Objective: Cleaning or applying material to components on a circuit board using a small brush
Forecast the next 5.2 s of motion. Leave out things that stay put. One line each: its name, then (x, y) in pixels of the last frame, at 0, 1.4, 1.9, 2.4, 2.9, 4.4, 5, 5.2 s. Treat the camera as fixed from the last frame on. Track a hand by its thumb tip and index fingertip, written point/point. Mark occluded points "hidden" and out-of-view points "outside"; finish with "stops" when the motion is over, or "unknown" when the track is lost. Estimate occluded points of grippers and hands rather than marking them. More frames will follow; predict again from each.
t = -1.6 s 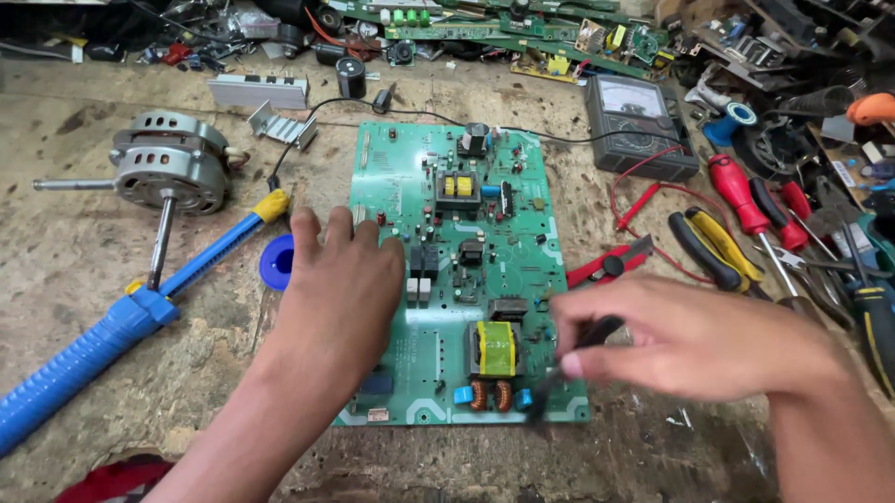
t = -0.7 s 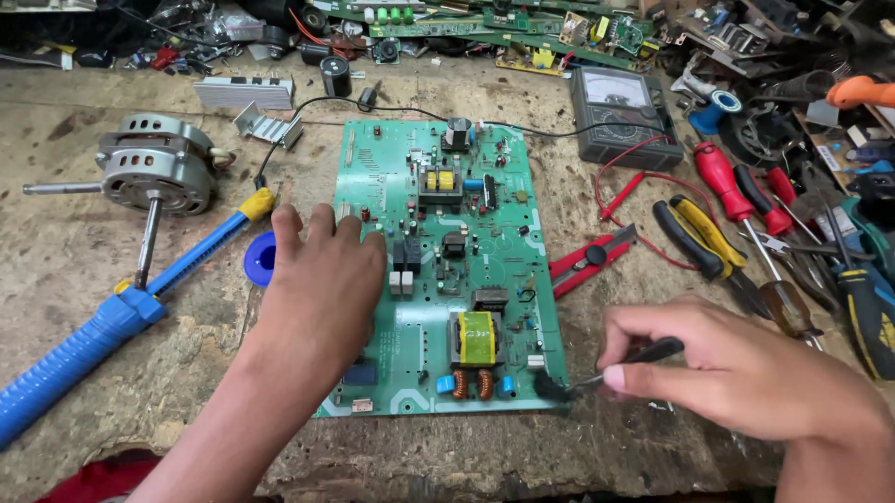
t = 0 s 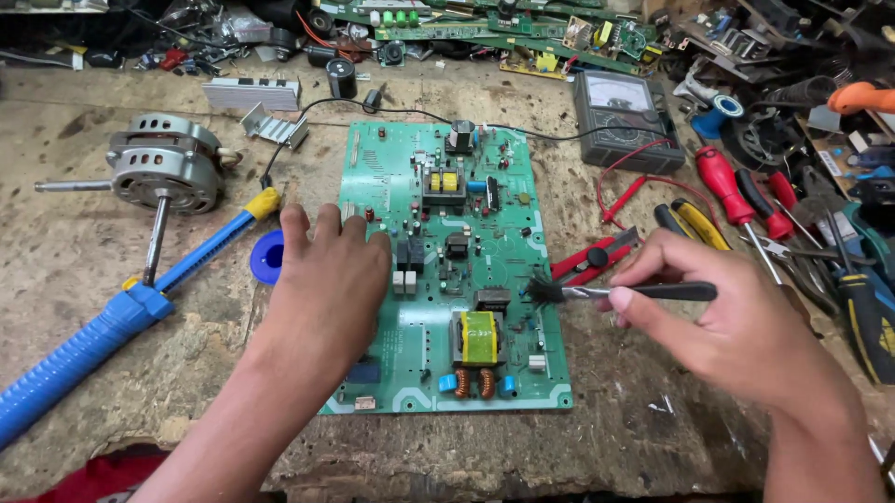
small black brush: (621, 292) (494, 123) (503, 114) (508, 133) (550, 103) (524, 118) (504, 121) (489, 129)
left hand: (343, 290)/(371, 252) (356, 286)/(370, 259) (352, 299)/(371, 256) (346, 302)/(372, 257) (346, 306)/(370, 255) (343, 305)/(371, 257) (341, 309)/(371, 257) (342, 314)/(373, 254)
right hand: (616, 300)/(624, 299) (482, 133)/(488, 134) (496, 119)/(499, 121) (499, 135)/(504, 139) (548, 109)/(549, 103) (519, 111)/(521, 117) (503, 117)/(507, 117) (477, 134)/(480, 134)

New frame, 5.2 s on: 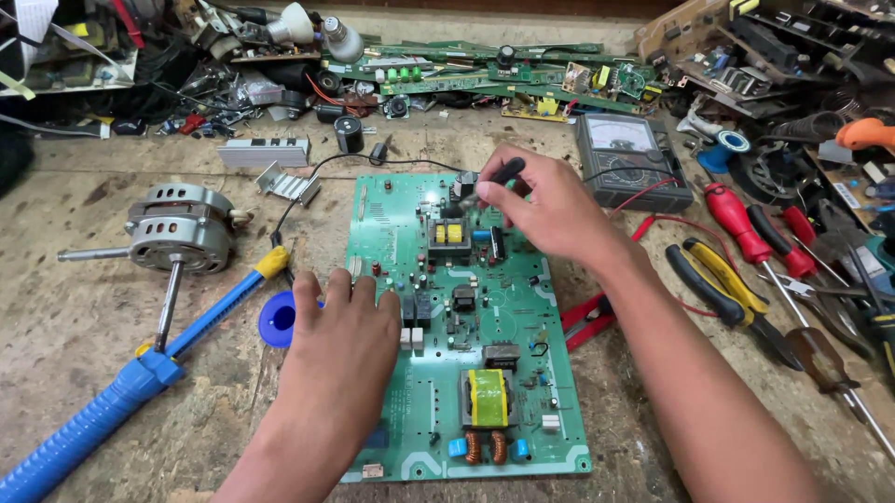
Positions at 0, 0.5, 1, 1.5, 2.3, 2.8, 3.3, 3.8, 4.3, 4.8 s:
small black brush: (492, 186) (493, 189) (495, 185) (517, 184) (438, 183) (402, 159) (332, 205) (376, 196) (381, 250) (378, 241)
left hand: (351, 373)/(381, 310) (352, 370)/(379, 310) (354, 365)/(379, 315) (356, 362)/(379, 316) (386, 346)/(384, 314) (397, 353)/(384, 306) (400, 337)/(389, 289) (395, 336)/(386, 298) (394, 340)/(388, 303) (365, 347)/(376, 327)
right hand: (480, 191)/(483, 190) (480, 196)/(483, 194) (487, 190)/(485, 194) (514, 183)/(510, 183) (432, 182)/(433, 192) (389, 156)/(395, 162) (325, 204)/(329, 205) (368, 191)/(375, 196) (364, 258)/(376, 266) (368, 244)/(381, 255)

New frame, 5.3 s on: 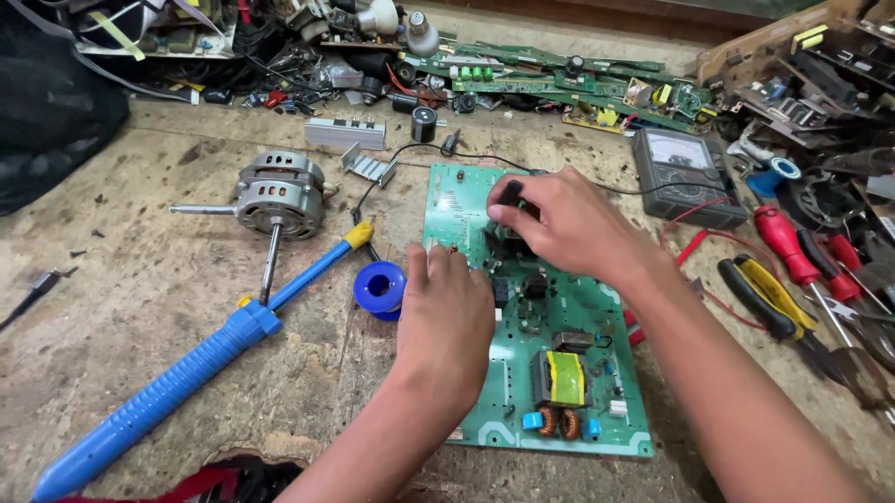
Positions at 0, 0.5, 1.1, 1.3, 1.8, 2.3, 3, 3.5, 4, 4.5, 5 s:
small black brush: (502, 214) (508, 229) (518, 238) (509, 232) (543, 240) (498, 229) (503, 224) (576, 230) (596, 263) (638, 269) (589, 319)
left hand: (455, 314)/(464, 297) (456, 315)/(465, 300) (457, 321)/(465, 299) (453, 323)/(462, 302) (457, 321)/(466, 298) (457, 323)/(467, 300) (455, 315)/(467, 295) (460, 333)/(468, 287) (453, 318)/(468, 292) (452, 314)/(466, 289) (446, 323)/(467, 300)
right hand: (494, 215)/(491, 218) (498, 227)/(493, 241) (514, 232)/(511, 247) (504, 231)/(489, 231) (541, 236)/(532, 247) (494, 230)/(515, 246) (500, 227)/(518, 247) (569, 231)/(567, 226) (591, 280)/(584, 263) (638, 269)/(627, 266) (586, 313)/(574, 320)

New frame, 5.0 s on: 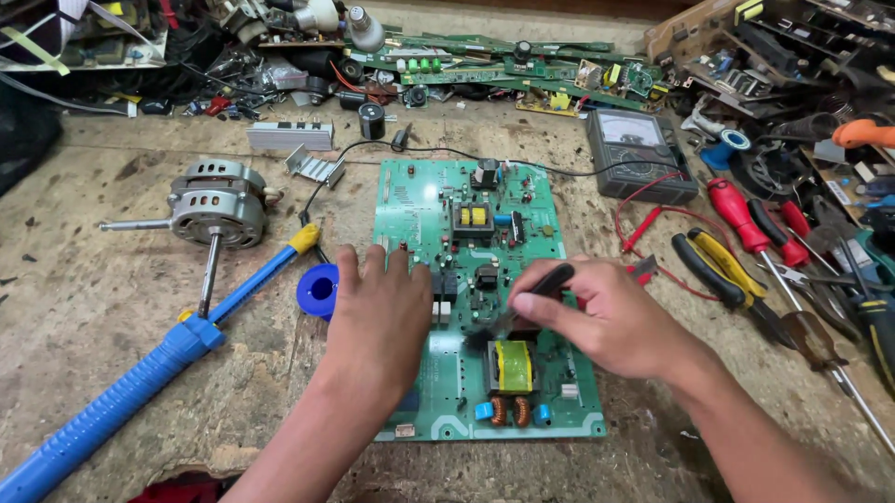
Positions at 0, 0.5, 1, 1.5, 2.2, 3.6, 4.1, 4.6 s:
small black brush: (520, 306) (522, 288) (515, 290) (514, 276) (520, 305) (576, 281) (578, 257) (596, 262)
right hand: (516, 300)/(507, 308) (521, 300)/(513, 285) (508, 294)/(501, 289) (512, 290)/(501, 276) (531, 323)/(513, 306) (575, 286)/(566, 289) (578, 261)/(566, 258) (596, 259)/(589, 260)

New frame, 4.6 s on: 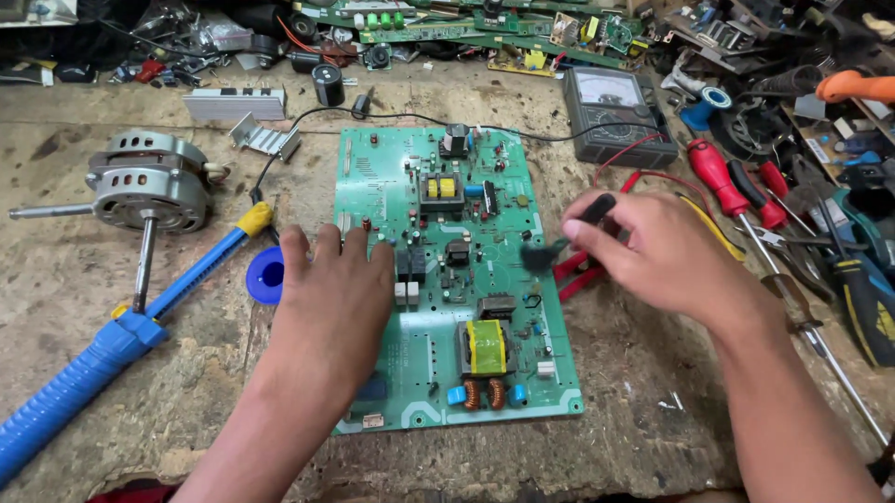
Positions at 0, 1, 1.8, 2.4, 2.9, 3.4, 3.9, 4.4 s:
small black brush: (571, 232) (547, 235) (528, 255) (502, 249) (509, 230) (502, 239) (508, 236) (461, 277)
right hand: (570, 229)/(564, 230) (545, 234)/(535, 238) (522, 260)/(516, 266) (495, 249)/(484, 253) (508, 233)/(492, 236) (505, 232)/(497, 226) (502, 243)/(486, 241) (447, 283)/(440, 283)

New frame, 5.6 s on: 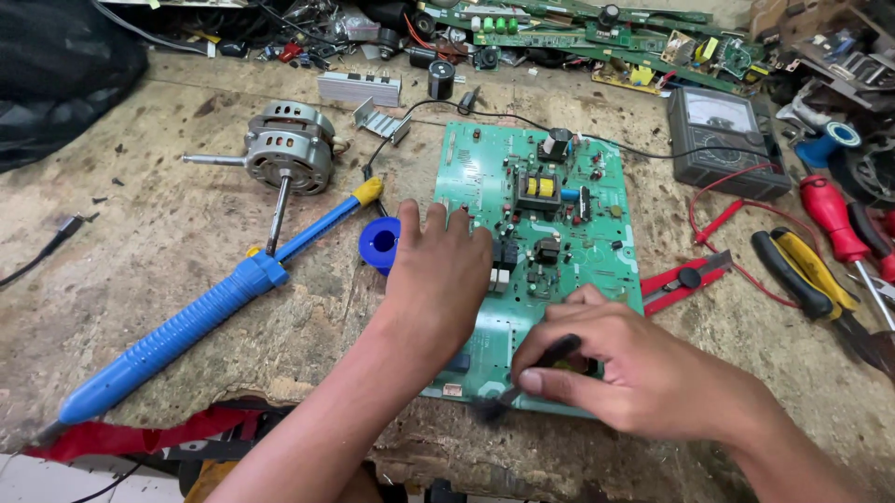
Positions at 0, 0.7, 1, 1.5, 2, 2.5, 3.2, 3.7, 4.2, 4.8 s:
small black brush: (529, 377) (551, 346) (535, 354) (521, 374) (521, 326) (514, 333) (495, 350) (510, 349) (491, 353) (482, 339)
left hand: (456, 285)/(473, 242) (458, 285)/(473, 244) (456, 279)/(471, 247) (460, 277)/(473, 243) (465, 272)/(474, 243) (469, 266)/(475, 244) (451, 297)/(473, 245) (454, 268)/(472, 244) (449, 297)/(471, 246) (461, 323)/(471, 244)
right hand: (522, 385)/(519, 388) (532, 346)/(542, 355) (517, 356)/(527, 361) (513, 376)/(515, 388) (510, 342)/(505, 335) (511, 347)/(500, 343) (492, 363)/(469, 352) (512, 363)/(499, 359) (487, 372)/(475, 364) (469, 351)/(459, 342)

